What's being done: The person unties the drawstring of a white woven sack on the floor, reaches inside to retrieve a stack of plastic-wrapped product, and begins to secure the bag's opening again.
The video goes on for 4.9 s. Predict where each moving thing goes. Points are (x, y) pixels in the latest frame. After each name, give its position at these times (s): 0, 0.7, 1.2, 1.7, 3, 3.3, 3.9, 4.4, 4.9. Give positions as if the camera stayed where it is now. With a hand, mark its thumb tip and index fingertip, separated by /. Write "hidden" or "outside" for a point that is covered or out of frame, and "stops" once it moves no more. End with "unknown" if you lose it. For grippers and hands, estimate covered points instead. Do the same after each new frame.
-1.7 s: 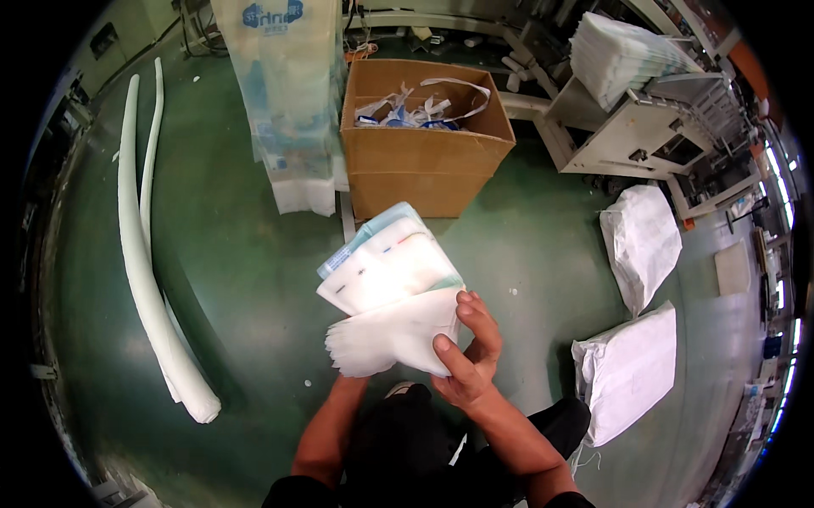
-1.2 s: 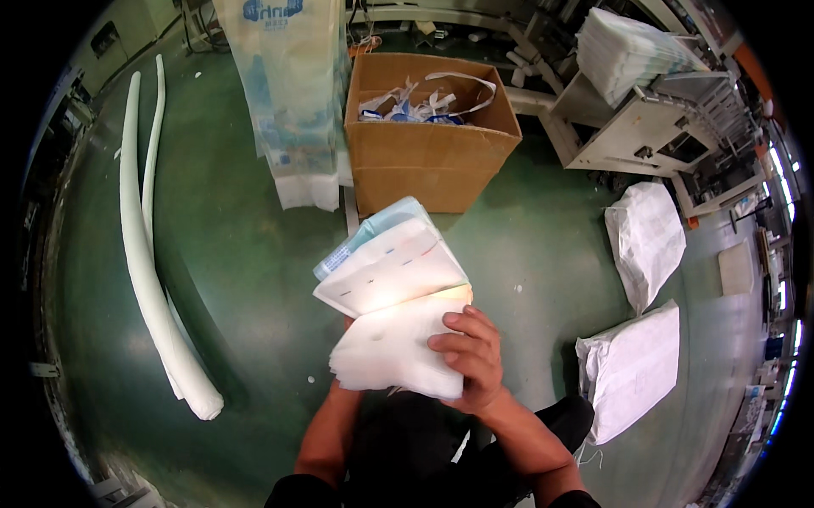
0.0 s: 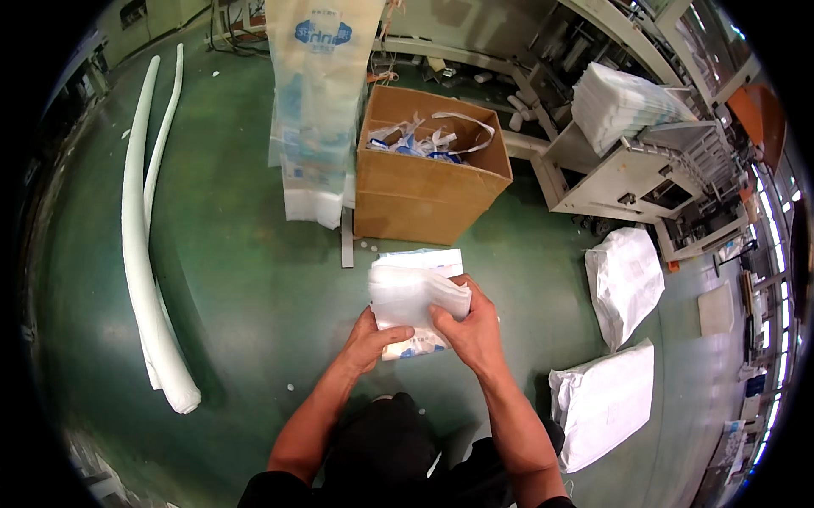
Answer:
stack of printed plastic bags: (417, 305) (418, 287) (394, 291) (314, 181) (292, 100) (282, 104) (285, 87) stops
left hand: (411, 330)/(405, 297) (370, 311)/(368, 231) (378, 267)/(362, 223) (258, 79)/(256, 36) (255, 1)/outside (249, 7)/outside unknown
right hand: (437, 307)/(442, 297) (456, 270)/(448, 262) (427, 266)/(427, 252) (369, 78)/(362, 55) outside outside (274, 85)/(285, 72) (557, 408)/(554, 404) (560, 412)/(565, 408)

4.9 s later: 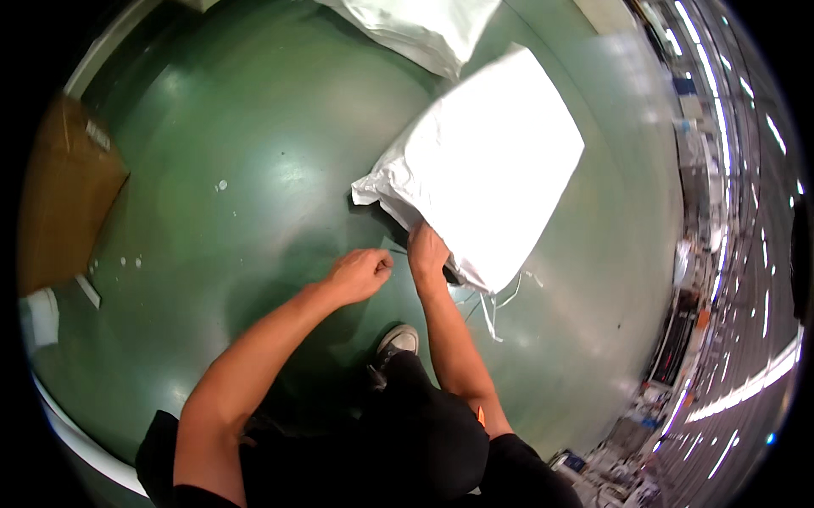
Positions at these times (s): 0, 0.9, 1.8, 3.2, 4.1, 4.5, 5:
stack of printed plastic bags: hidden (298, 286) (203, 206) hidden hidden hidden hidden
left hand: (385, 273)/(384, 266) (238, 247)/(267, 235) (154, 294)/(110, 247) unknown
right hand: (423, 220)/(429, 209) (316, 282)/(313, 245) (257, 159)/(256, 166) unknown

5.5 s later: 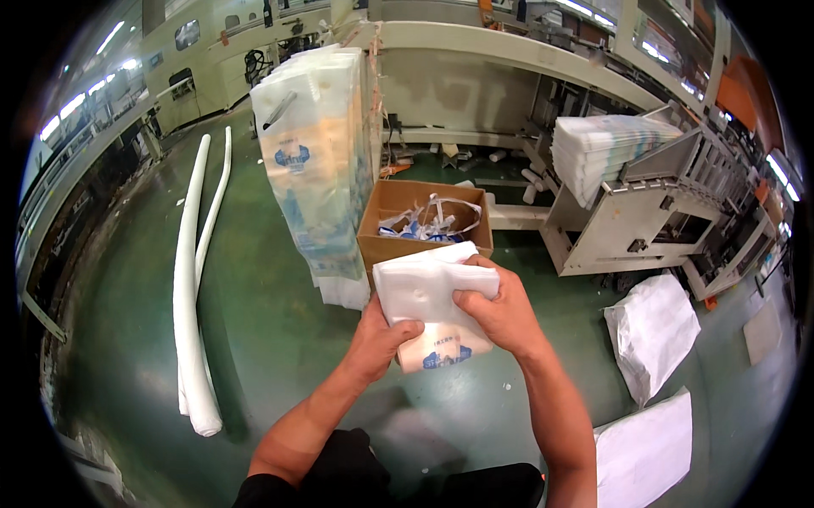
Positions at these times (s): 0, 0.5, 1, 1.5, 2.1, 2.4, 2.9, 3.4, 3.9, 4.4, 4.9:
stack of printed plastic bags: (435, 307) (392, 327) (319, 270) (294, 199) (304, 198) (306, 180) (312, 165) (320, 157) (301, 181) stops
pinkish tie cord: (376, 83) (376, 83) (376, 83) (376, 83) (376, 83) (376, 83) (382, 79) (409, 78) (399, 73) (335, 80) (327, 77)
left hand: (419, 326)/(408, 287) (367, 293)/(366, 273) (294, 196)/(300, 182) (269, 136)/(276, 128) (282, 116)/(281, 109) (285, 127)/(286, 121) (296, 117)/(308, 107) (298, 122)/(312, 109) (299, 123)/(313, 112) (290, 110)/(310, 111) (293, 110)/(308, 108)
right hand: (458, 298)/(456, 284) (403, 289)/(403, 279) (338, 185)/(340, 173) (314, 124)/(316, 123) (325, 108)/(329, 106) (328, 110)/(336, 111) (385, 135)/(398, 123) (414, 113)/(415, 119) (438, 113)/(429, 122) (272, 192)/(266, 168) (263, 153)/(267, 142)

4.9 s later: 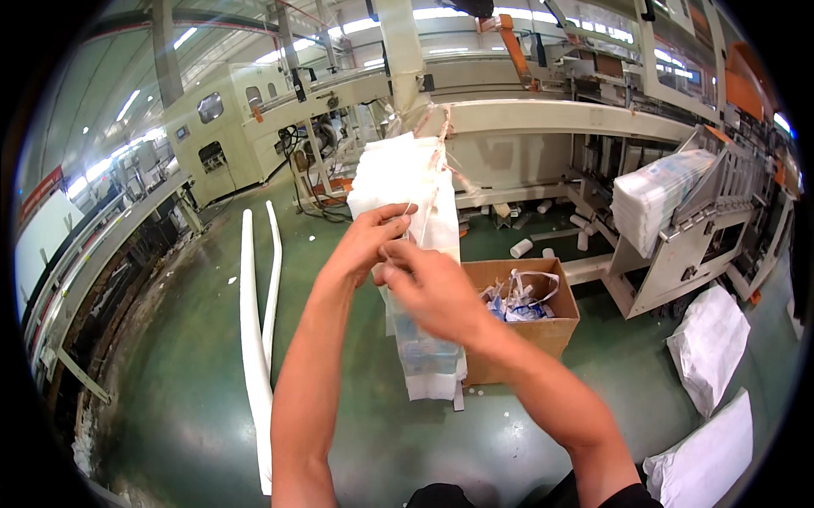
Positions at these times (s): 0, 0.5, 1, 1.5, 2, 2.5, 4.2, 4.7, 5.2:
pinkish tie cord: (430, 178) (459, 188) (420, 191) (424, 191) (431, 189) (424, 184) hidden hidden hidden
left hand: (405, 217)/(413, 211) (414, 224)/(418, 211) (417, 225)/(419, 214) (399, 231)/(398, 243) (399, 257)/(399, 244) (395, 210)/(395, 205) unknown
right hand: (399, 275)/(394, 259) (461, 268)/(462, 263) (396, 278)/(394, 248) (402, 297)/(396, 262) (423, 297)/(414, 277) (439, 236)/(443, 234) (609, 464)/(608, 461) outside outside

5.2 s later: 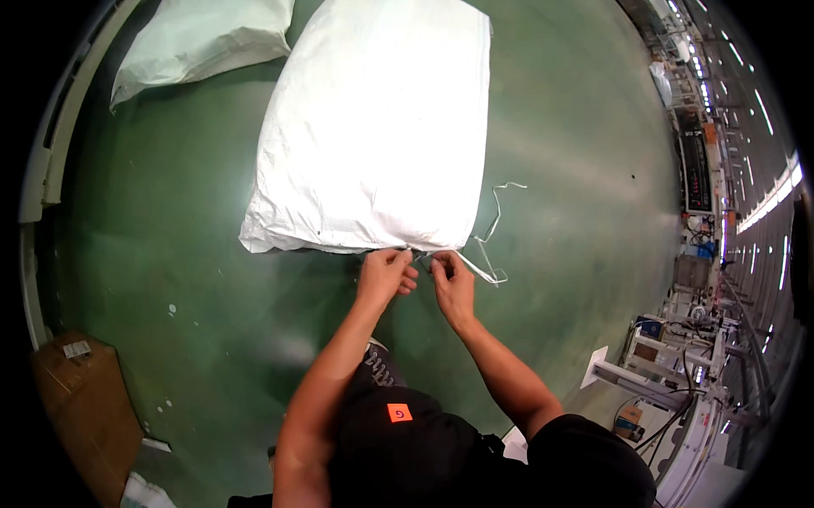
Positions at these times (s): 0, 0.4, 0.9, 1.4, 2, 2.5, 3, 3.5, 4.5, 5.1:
white woven sack with drawstring: (376, 130) (376, 130) (367, 161) (366, 167) (372, 170) (371, 174) (377, 172) (378, 171) (383, 167) (373, 168)
left hand: (409, 251)/(411, 262) (397, 264)/(401, 256) (406, 245)/(410, 251) (411, 257)/(412, 260) (400, 256)/(404, 262) (403, 275)/(396, 267) (405, 250)/(411, 262) (413, 260)/(408, 257) (406, 252)/(410, 255) (404, 263)/(400, 266)
right hand: (436, 262)/(437, 256) (437, 256)/(434, 250) (430, 259)/(429, 251) (430, 263)/(431, 259) (426, 260)/(421, 254) (420, 259)/(419, 258) (418, 259)/(414, 260) (417, 262)/(419, 263) (422, 256)/(420, 262) (414, 265)/(420, 255)

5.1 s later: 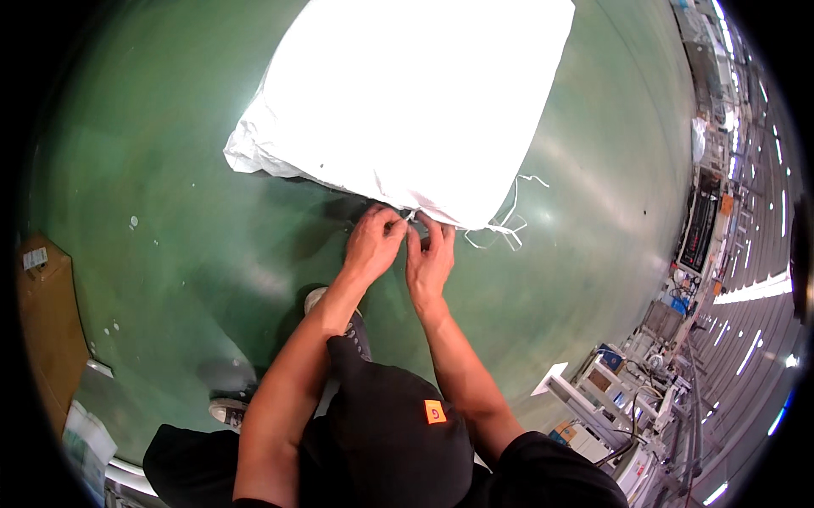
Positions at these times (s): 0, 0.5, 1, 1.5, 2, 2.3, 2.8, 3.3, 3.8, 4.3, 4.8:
white woven sack with drawstring: (410, 104) (411, 98) (419, 93) (413, 101) (404, 88) (408, 84) (403, 87) (404, 79) (401, 80) (402, 81) (395, 81)
left hand: (402, 223)/(396, 226) (385, 213)/(386, 221) (420, 220)/(423, 217) (422, 213)/(426, 216) (437, 219)/(444, 219) (429, 216)/(436, 217) (419, 212)/(412, 211) (428, 212)/(426, 207) (422, 207)/(430, 207) (428, 204)/(432, 204) (423, 208)/(427, 208)
right hand: (412, 229)/(422, 220) (424, 217)/(427, 211) (436, 214)/(429, 222) (439, 244)/(434, 228) (467, 80)/(466, 58) (470, 80)/(469, 57) (450, 85)/(445, 63) (439, 208)/(440, 209) (450, 216)/(437, 211) (446, 217)/(432, 212) (442, 215)/(433, 208)

